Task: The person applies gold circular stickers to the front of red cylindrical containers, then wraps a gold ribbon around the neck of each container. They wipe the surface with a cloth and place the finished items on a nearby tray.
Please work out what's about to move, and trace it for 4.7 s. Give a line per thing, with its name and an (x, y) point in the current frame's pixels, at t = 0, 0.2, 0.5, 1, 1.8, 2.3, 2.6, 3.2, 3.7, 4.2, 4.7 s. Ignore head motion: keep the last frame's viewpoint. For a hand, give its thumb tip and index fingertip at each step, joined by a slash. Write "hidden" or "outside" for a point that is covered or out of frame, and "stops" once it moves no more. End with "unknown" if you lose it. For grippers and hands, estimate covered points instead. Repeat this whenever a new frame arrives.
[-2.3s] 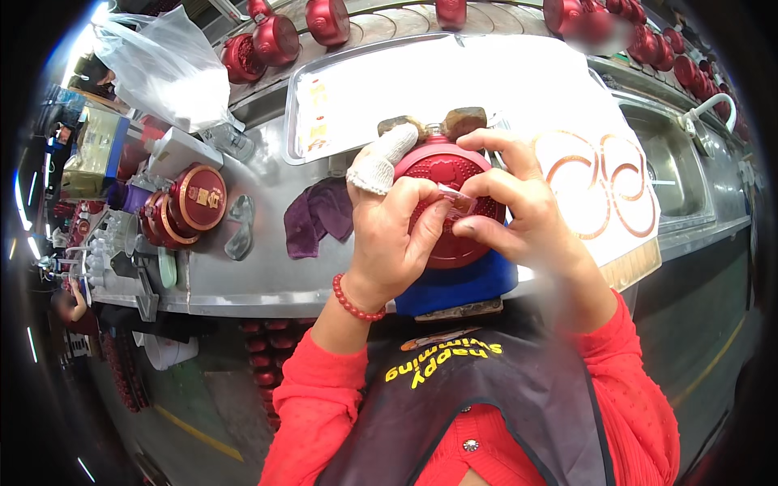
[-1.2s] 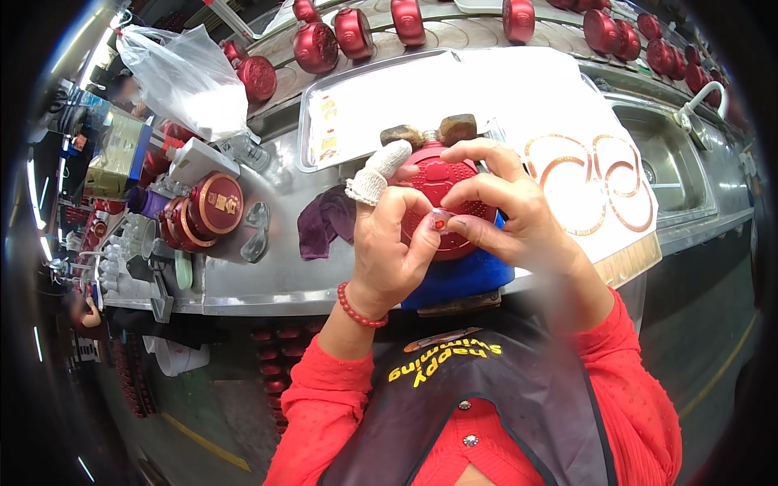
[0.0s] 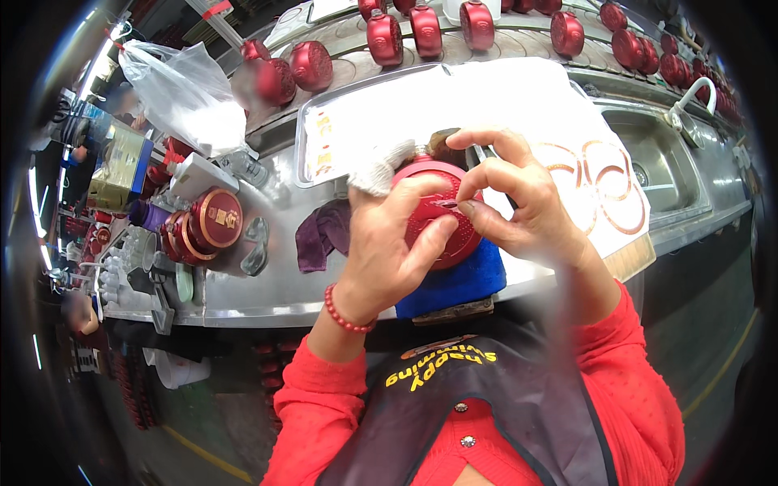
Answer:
gold Chinese-character sticker: (450, 205) (466, 205) (500, 150) (511, 116) (429, 216) stops
left hand: (446, 225)/(435, 192) (458, 208)/(454, 197) (406, 199)/(375, 168) (407, 212)/(388, 189) (446, 242)/(375, 194) (442, 239)/(376, 194) (444, 242)/(376, 193) (447, 245)/(377, 194) (429, 228)/(378, 189) (426, 191)/(399, 173) (424, 190)/(399, 175)
right hand: (470, 206)/(467, 195) (475, 198)/(475, 179) (508, 117)/(515, 114) (518, 102)/(521, 98) (443, 186)/(448, 179) (439, 187)/(443, 177) (439, 186)/(448, 178) (438, 186)/(446, 178) (463, 190)/(443, 161) (467, 219)/(444, 179) (473, 227)/(446, 189)

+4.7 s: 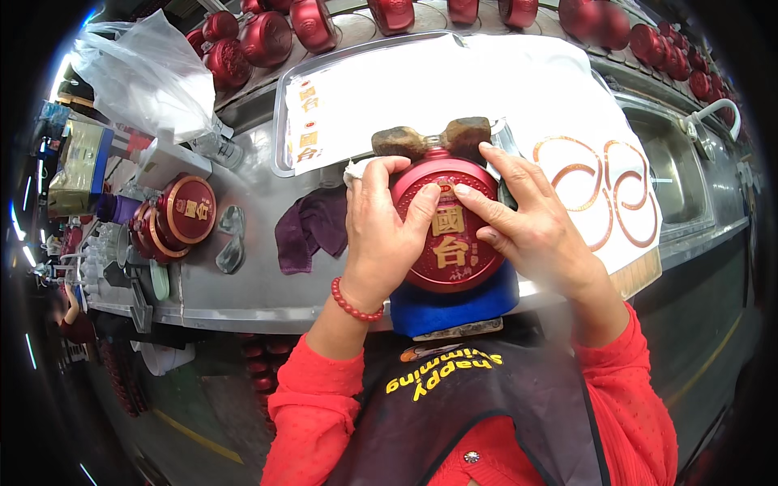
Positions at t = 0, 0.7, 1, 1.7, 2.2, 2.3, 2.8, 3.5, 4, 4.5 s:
small green squeegee: (507, 194) (518, 173) (523, 183) (518, 187) (440, 200) (448, 252) (450, 286) (500, 280) (503, 230) (460, 295)
left hand: (436, 189)/(403, 165) (440, 188)/(404, 161) (441, 187)/(403, 161) (439, 186)/(404, 164) (399, 176)/(389, 147) (419, 209)/(403, 148) (433, 293)/(378, 250) (428, 288)/(393, 248) (442, 282)/(459, 253) (409, 290)/(361, 250)
right hand: (489, 234)/(463, 190) (510, 181)/(510, 156) (514, 196)/(517, 167) (509, 197)/(513, 171) (478, 219)/(471, 208) (481, 268)/(471, 261) (468, 291)/(471, 288) (516, 288)/(512, 277) (504, 240)/(507, 230) (502, 279)/(488, 270)

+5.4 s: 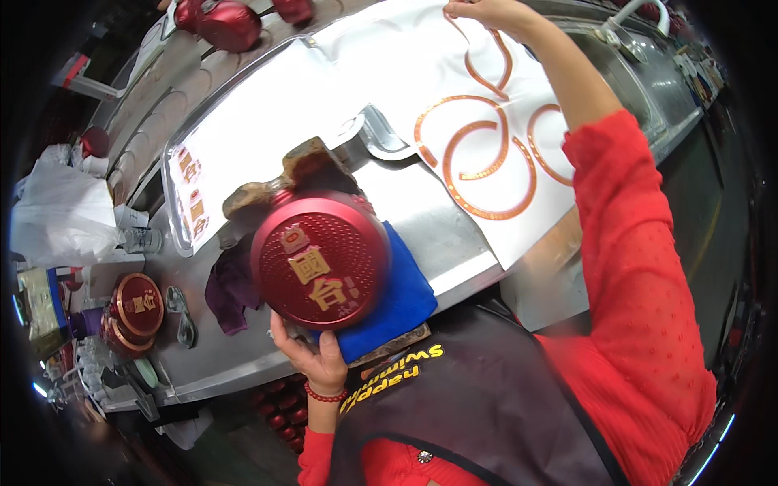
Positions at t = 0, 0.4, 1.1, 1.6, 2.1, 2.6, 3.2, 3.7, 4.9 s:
gold ring-shaped ribbon sticker: (486, 57) (444, 54) (338, 281) (325, 239) (316, 242) stops
left hand: (325, 332)/(272, 306) (302, 352)/(270, 317) (286, 284)/(297, 286) (277, 219)/(268, 230) (269, 216)/(259, 227) (274, 215)/(261, 226) (275, 221)/(260, 233) (265, 229)/(255, 237) (271, 218)/(259, 235)
right hand: (444, 18)/(448, 18) (427, 22)/(436, 21) (373, 224)/(398, 220) (357, 175)/(362, 173) (346, 235)/(317, 200) (348, 230)/(318, 195) (344, 231)/(315, 195) stops

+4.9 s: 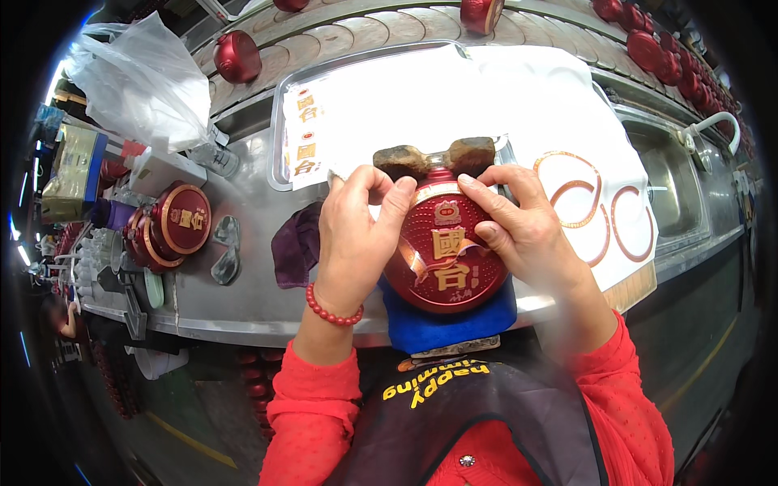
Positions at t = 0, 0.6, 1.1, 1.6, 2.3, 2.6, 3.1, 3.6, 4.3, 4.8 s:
left hand: (416, 187)/(387, 198) (429, 180)/(392, 161) (434, 174)/(399, 158) (412, 208)/(383, 210) (439, 231)/(426, 187) (437, 225)/(423, 183) (438, 228)/(423, 184) (440, 237)/(426, 187) (420, 228)/(397, 198) (392, 236)/(376, 230)
right hand: (477, 225)/(464, 181) (476, 225)/(465, 182) (474, 219)/(469, 176) (484, 207)/(489, 196) (483, 186)/(493, 183) (482, 183)/(492, 182) (486, 185)/(489, 174) (470, 224)/(461, 186) stops

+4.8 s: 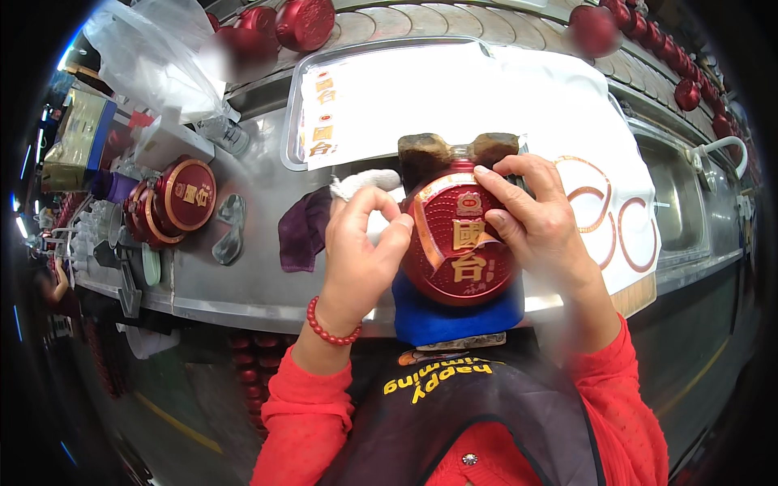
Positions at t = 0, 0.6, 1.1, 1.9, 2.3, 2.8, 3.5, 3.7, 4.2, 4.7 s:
gold ring-shaped ribbon sticker: (459, 221) (455, 221) (461, 221) (456, 223) (458, 222) (456, 225) (448, 228) stops
left hand: (409, 224)/(393, 216) (399, 241)/(393, 205) (448, 250)/(433, 191) (399, 192)/(414, 179) (416, 194)/(419, 179) (423, 234)/(404, 195) (425, 281)/(412, 281) (411, 268)/(401, 263) (405, 236)/(396, 226) (391, 221)/(390, 207)
right hand: (486, 213)/(481, 174) (486, 213)/(482, 169) (486, 214)/(479, 169) (486, 216)/(477, 169) (486, 213)/(477, 169) (483, 220)/(471, 176) (463, 210)/(443, 175) stops

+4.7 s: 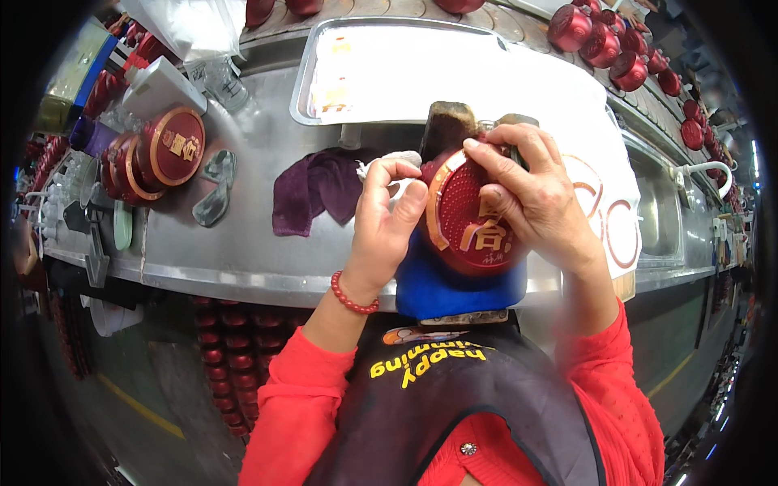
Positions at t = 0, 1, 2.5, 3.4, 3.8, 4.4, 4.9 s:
gold ring-shaped ribbon sticker: (469, 198) (466, 200) (497, 191) (494, 192) (489, 189) (498, 200) (505, 201)
left hand: (420, 187)/(412, 174) (442, 240)/(407, 185) (488, 237)/(489, 200) (531, 309)/(551, 278) (520, 253)/(544, 231) (509, 173)/(520, 164) (524, 170)/(518, 160)
right hand: (485, 188)/(473, 150) (483, 184)/(473, 146) (542, 189)/(537, 190) (533, 223)/(545, 202) (535, 208)/(539, 205) (526, 233)/(535, 225) (535, 220)/(534, 182)

